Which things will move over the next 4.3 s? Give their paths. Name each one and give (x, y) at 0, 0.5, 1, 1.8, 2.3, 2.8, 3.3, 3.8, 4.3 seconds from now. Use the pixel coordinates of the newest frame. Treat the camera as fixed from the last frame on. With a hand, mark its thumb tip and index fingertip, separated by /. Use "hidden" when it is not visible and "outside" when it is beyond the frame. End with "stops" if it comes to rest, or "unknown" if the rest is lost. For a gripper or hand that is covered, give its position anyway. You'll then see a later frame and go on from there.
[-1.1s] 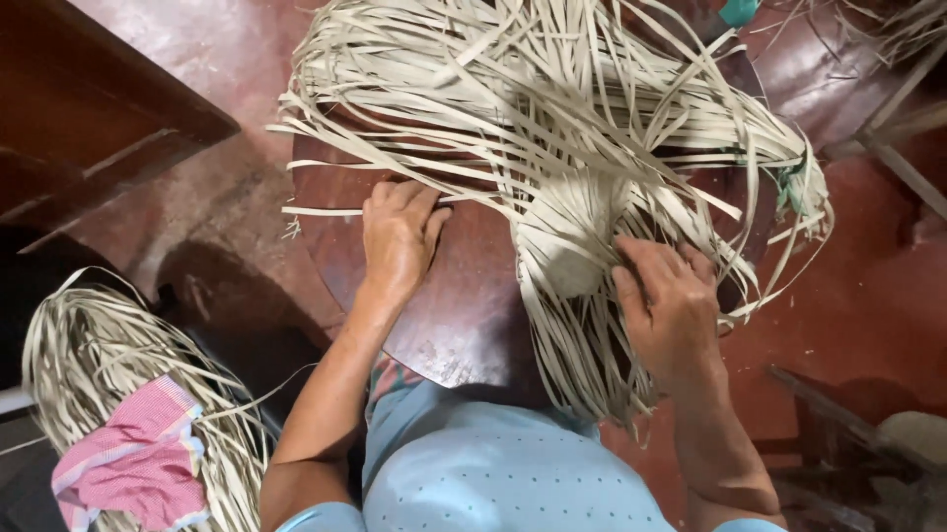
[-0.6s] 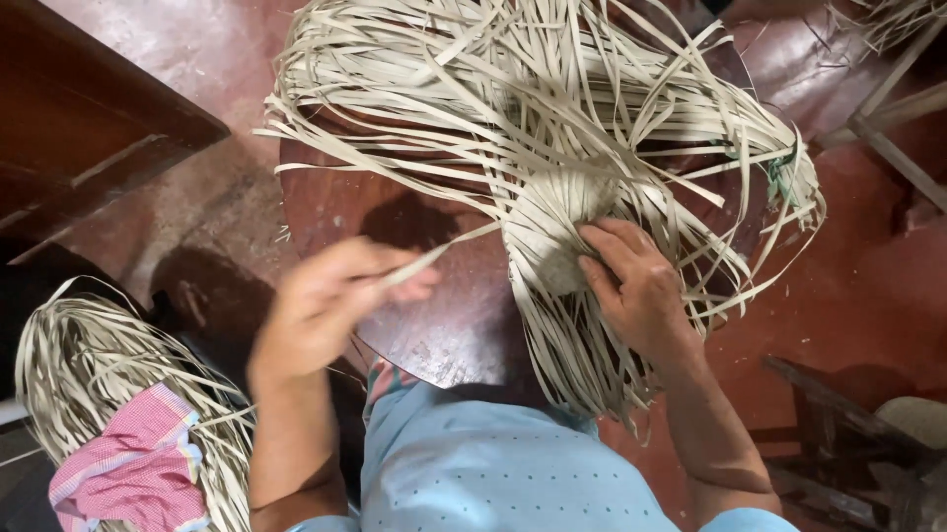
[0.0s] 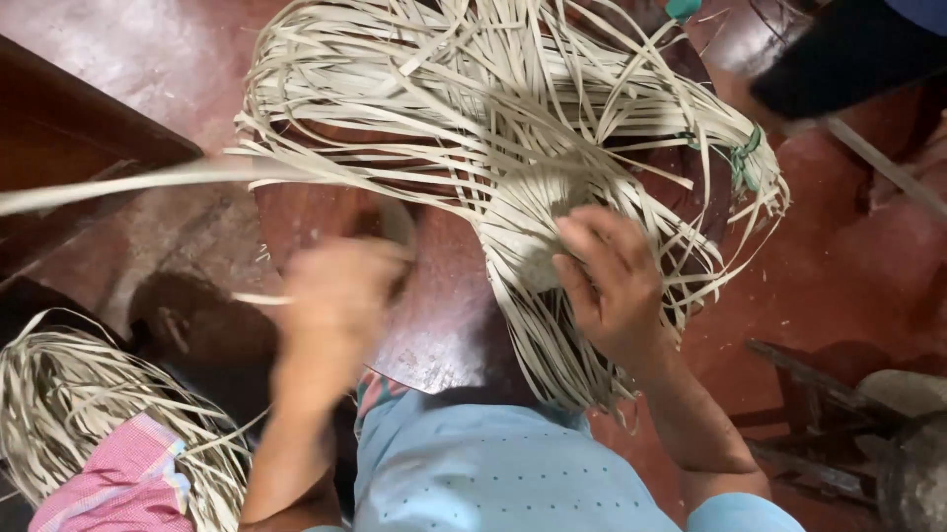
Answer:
long pale palm strip: (274, 299) (441, 281) (402, 236) (419, 238) (419, 229) (419, 238) (537, 264) (528, 166) (431, 252)
left hand: (348, 250)/(350, 250) (496, 356)/(487, 315) (308, 168)/(312, 193) (326, 141)/(326, 148) (212, 115)/(234, 127) (94, 123)/(128, 135) (251, 204)/(234, 242) (489, 268)/(484, 260) (474, 241)/(472, 237)
right hand: (557, 257)/(554, 225) (505, 293)/(504, 284) (642, 292)/(638, 287) (570, 295)/(576, 317) (657, 301)/(662, 321) (770, 313)/(750, 322) (553, 100)/(564, 151) (551, 78)/(527, 104) (469, 224)/(459, 218)

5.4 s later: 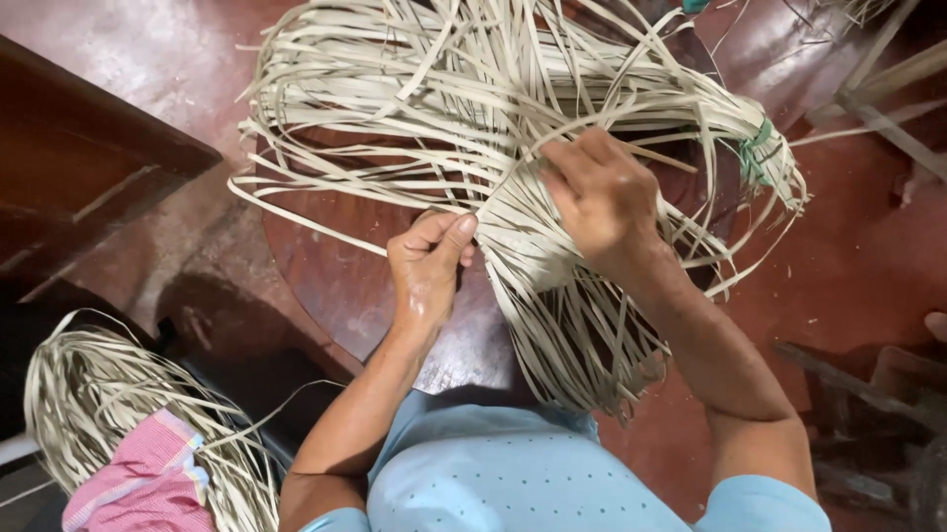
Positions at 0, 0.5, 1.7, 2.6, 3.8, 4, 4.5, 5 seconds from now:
long pale palm strip: (481, 211) (395, 261) hidden hidden hidden hidden hidden hidden
left hand: (473, 218)/(475, 223) (466, 216)/(463, 242) (459, 206)/(451, 204) (469, 211)/(473, 218) (466, 217)/(469, 222) (475, 219)/(470, 229) stops
right hand: (541, 171)/(540, 157) (477, 209)/(487, 220) (456, 190)/(460, 196) (474, 236)/(482, 237) (502, 223)/(497, 241) (481, 193)/(477, 215) (477, 200)/(472, 201) (461, 207)/(461, 203)

